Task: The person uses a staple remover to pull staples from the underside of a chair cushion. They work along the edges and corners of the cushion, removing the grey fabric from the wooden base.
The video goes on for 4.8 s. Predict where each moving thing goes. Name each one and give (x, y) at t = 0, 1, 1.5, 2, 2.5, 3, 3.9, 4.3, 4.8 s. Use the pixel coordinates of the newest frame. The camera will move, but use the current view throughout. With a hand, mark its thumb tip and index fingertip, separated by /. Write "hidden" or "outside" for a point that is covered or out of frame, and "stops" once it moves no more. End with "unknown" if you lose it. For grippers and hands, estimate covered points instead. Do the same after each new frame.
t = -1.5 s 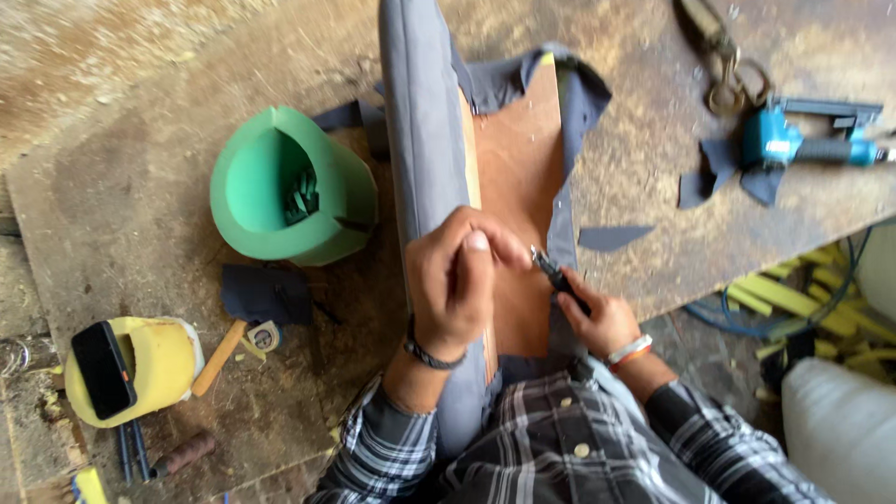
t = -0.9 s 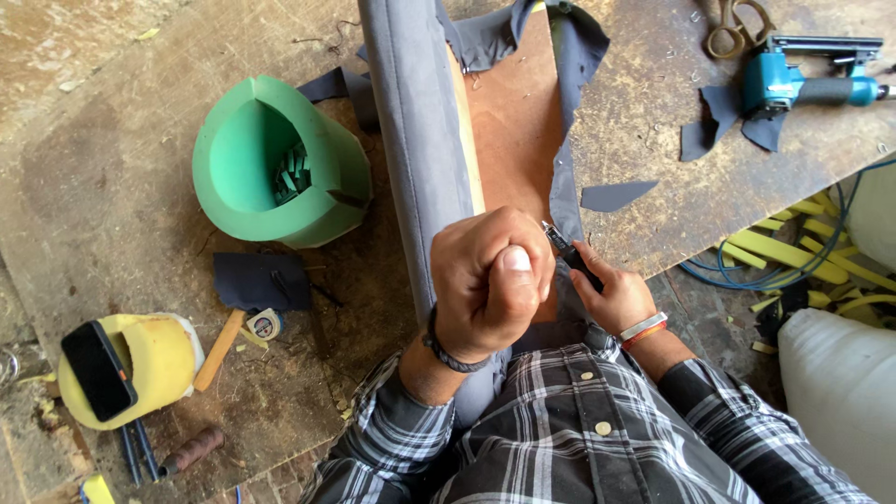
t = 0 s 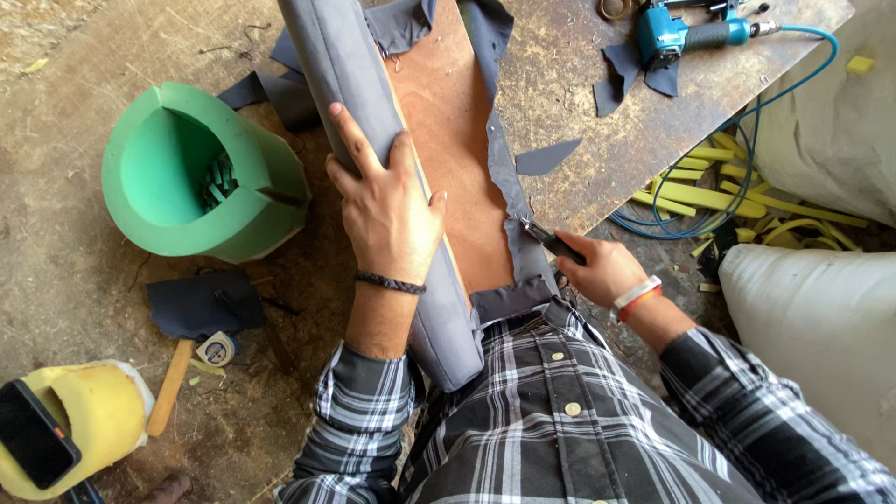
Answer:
black-handled staple remover: (547, 239) (534, 200) (505, 199) (496, 193) (499, 195) (506, 193) (541, 145) (530, 206) (535, 202)
grey chair cushion with wooden base: (427, 161) (425, 149) (414, 130) (400, 130) (411, 131) (405, 123) (409, 124) (430, 129) (442, 131)
left hand: (438, 196)/(399, 134) (426, 164)/(310, 83) (412, 164)/(313, 81) (392, 163)/(288, 74) (405, 152)/(309, 67) (409, 150)/(317, 56) (404, 162)/(302, 66) (421, 151)/(330, 56) (436, 152)/(351, 60)
right hand: (560, 261)/(557, 233) (563, 201)/(545, 197) (529, 200)/(522, 200) (515, 193)/(496, 186) (530, 192)/(526, 190) (528, 202)/(505, 189) (544, 162)/(525, 146) (545, 219)/(532, 195) (544, 208)/(531, 198)

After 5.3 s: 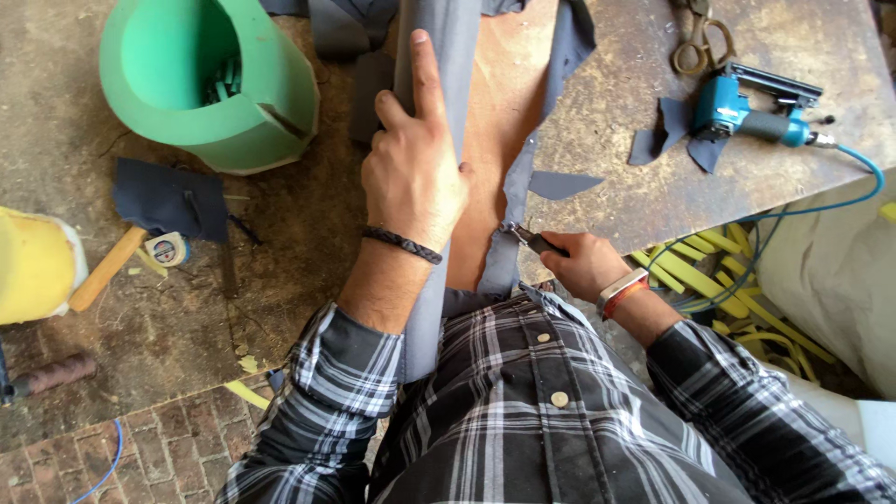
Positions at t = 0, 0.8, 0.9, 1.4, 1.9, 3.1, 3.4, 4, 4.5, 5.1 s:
black-handled staple remover: (536, 242) (533, 245) (533, 244) (529, 243) (518, 248) (515, 249) (513, 235) (525, 263) (523, 259) (515, 267)
left hand: (464, 158)/(410, 34) (462, 157)/(409, 35) (463, 155)/(408, 34) (462, 159)/(410, 33) (466, 92)/outside (472, 83)/outside (461, 71)/outside (471, 65)/outside (469, 62)/outside (479, 98)/outside
right hand: (546, 257)/(540, 239) (541, 262)/(539, 248) (542, 259)/(538, 248) (540, 256)/(537, 256) (529, 260)/(529, 259) (522, 272)/(525, 252) (512, 255)/(518, 227) (530, 280)/(528, 258) (531, 271)/(533, 269) (522, 282)/(520, 276)

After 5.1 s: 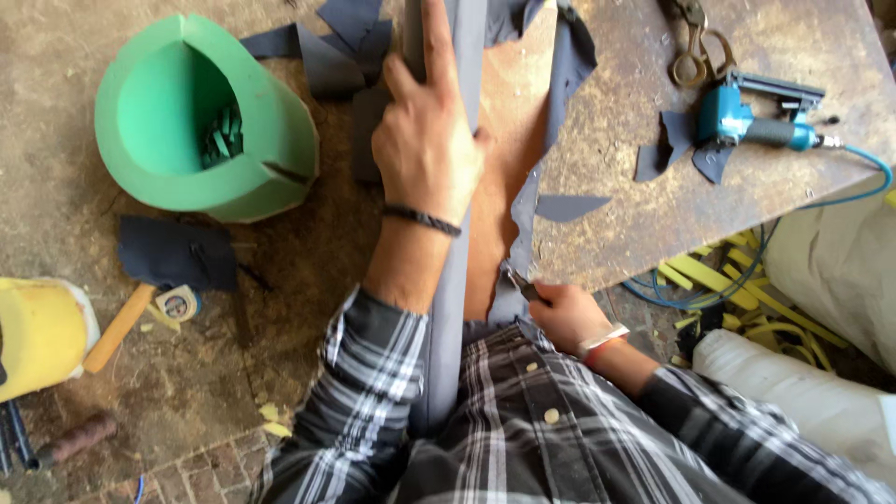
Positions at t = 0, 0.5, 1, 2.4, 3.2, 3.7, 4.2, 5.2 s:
black-handled staple remover: (525, 287) (527, 280) (530, 283) (524, 292) (529, 292) (526, 286) (561, 269) (518, 302)
grey chair cushion with wooden base: (490, 175) (477, 181) (482, 185) (484, 185) (483, 188) (483, 184) (467, 182) (481, 192)
left hand: (480, 128)/(423, 3) (473, 113)/(430, 32) (477, 109)/(439, 58) (480, 116)/(433, 42) (473, 126)/outside (487, 107)/(453, 44) (456, 96)/(412, 44) (476, 112)/(433, 60)
right hand: (534, 302)/(530, 294) (540, 301)/(541, 281) (537, 301)/(537, 272) (533, 314)/(537, 308) (540, 312)/(535, 282) (538, 307)/(536, 281) (560, 294)/(562, 271) (531, 320)/(530, 314)

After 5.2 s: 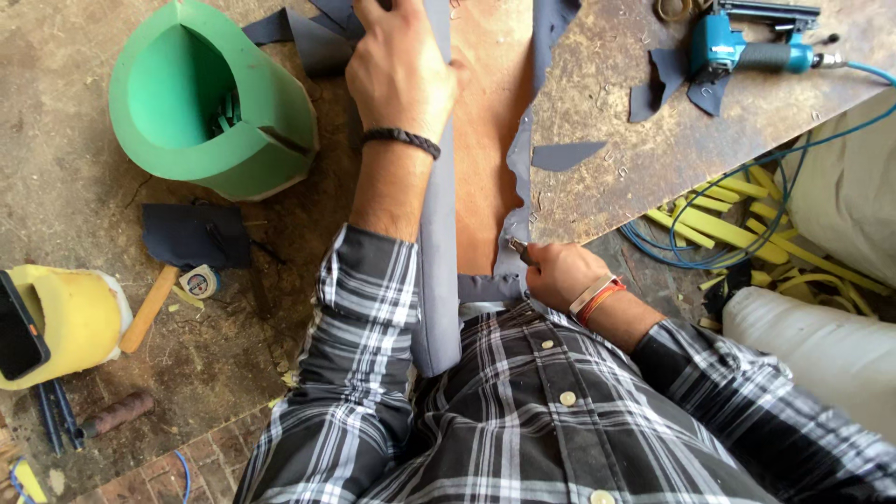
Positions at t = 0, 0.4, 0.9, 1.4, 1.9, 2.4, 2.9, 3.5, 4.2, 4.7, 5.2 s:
black-handled staple remover: (521, 251) (516, 248) (516, 251) (524, 248) (521, 251) (553, 241) (533, 265) (530, 268) (535, 266) (537, 259) (546, 295)
left hand: (452, 52)/outside (446, 63)/outside (436, 61)/outside (444, 63)/outside (449, 64)/outside (416, 58)/outside (439, 65)/outside (446, 82)/outside (455, 71)/outside (465, 48)/(431, 14) (437, 54)/(387, 9)
right hand: (534, 266)/(534, 263) (536, 267)/(532, 261) (532, 271)/(524, 251) (540, 264)/(527, 239) (538, 270)/(529, 241) (563, 262)/(560, 235) (543, 282)/(539, 261) (544, 289)/(542, 259) (542, 278)/(535, 256) (551, 284)/(548, 255) (556, 320)/(554, 283)

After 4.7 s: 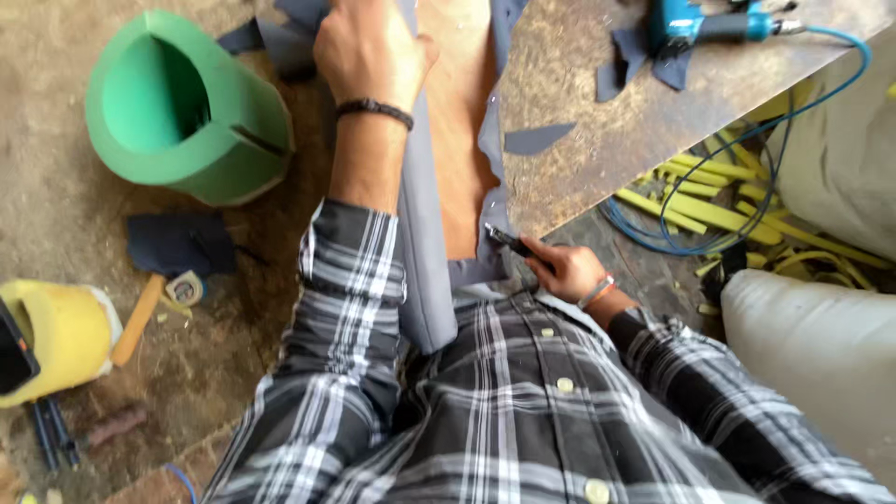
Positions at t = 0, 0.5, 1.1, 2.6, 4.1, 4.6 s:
black-handled staple remover: (515, 245) (525, 278) (505, 272) (499, 274) (515, 285) (520, 294)
grey chair cushion with wooden base: (441, 119) (423, 124) (422, 128) (415, 129) (415, 129) (420, 138)
left hand: (419, 39)/(382, 9) (394, 48)/(340, 8) (400, 57)/(338, 22) (380, 67)/outside (405, 185)/(381, 109) (408, 86)/(386, 13)
right hand: (532, 269)/(526, 241) (536, 301)/(532, 267) (512, 288)/(516, 283) (508, 292)/(512, 284) (519, 302)/(525, 277) (525, 314)/(525, 304)

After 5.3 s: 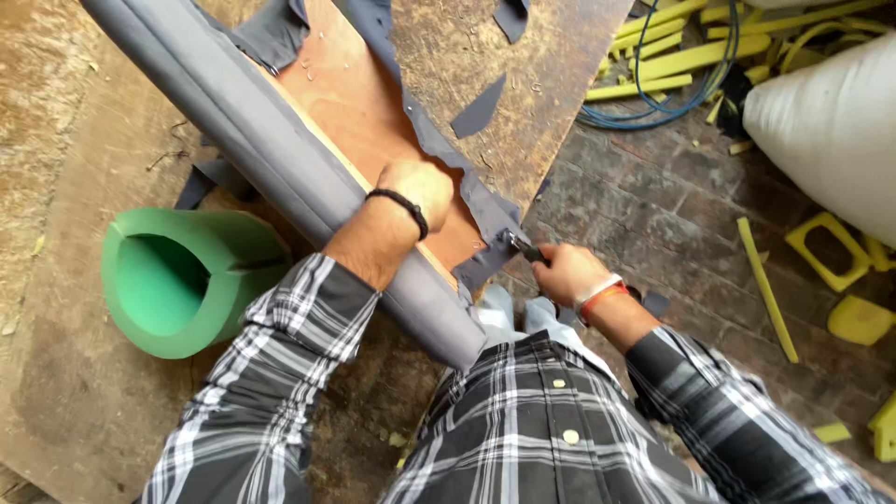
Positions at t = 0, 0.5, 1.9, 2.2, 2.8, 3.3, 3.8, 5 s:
black-handled staple remover: (526, 248) (519, 252) (529, 245) (525, 236) (527, 248) (524, 238) (516, 230) (509, 235)
grey chair cushion with wooden base: (336, 151) (337, 130) (356, 152) (354, 154) (343, 139) (356, 137) (359, 145) (352, 153)
left hand: (432, 209)/(431, 201) (407, 173)/(402, 168) (435, 235)/(433, 223) (433, 239)/(442, 227) (455, 252)/(457, 251) (450, 243)/(452, 239) (445, 238)/(450, 234) (438, 232)/(444, 233)
right hand: (534, 264)/(536, 260) (527, 266)/(530, 263) (537, 259)/(537, 250) (536, 248)/(539, 249) (531, 259)/(538, 250) (529, 251)/(526, 235) (523, 246)/(517, 248) (519, 247)/(521, 244)

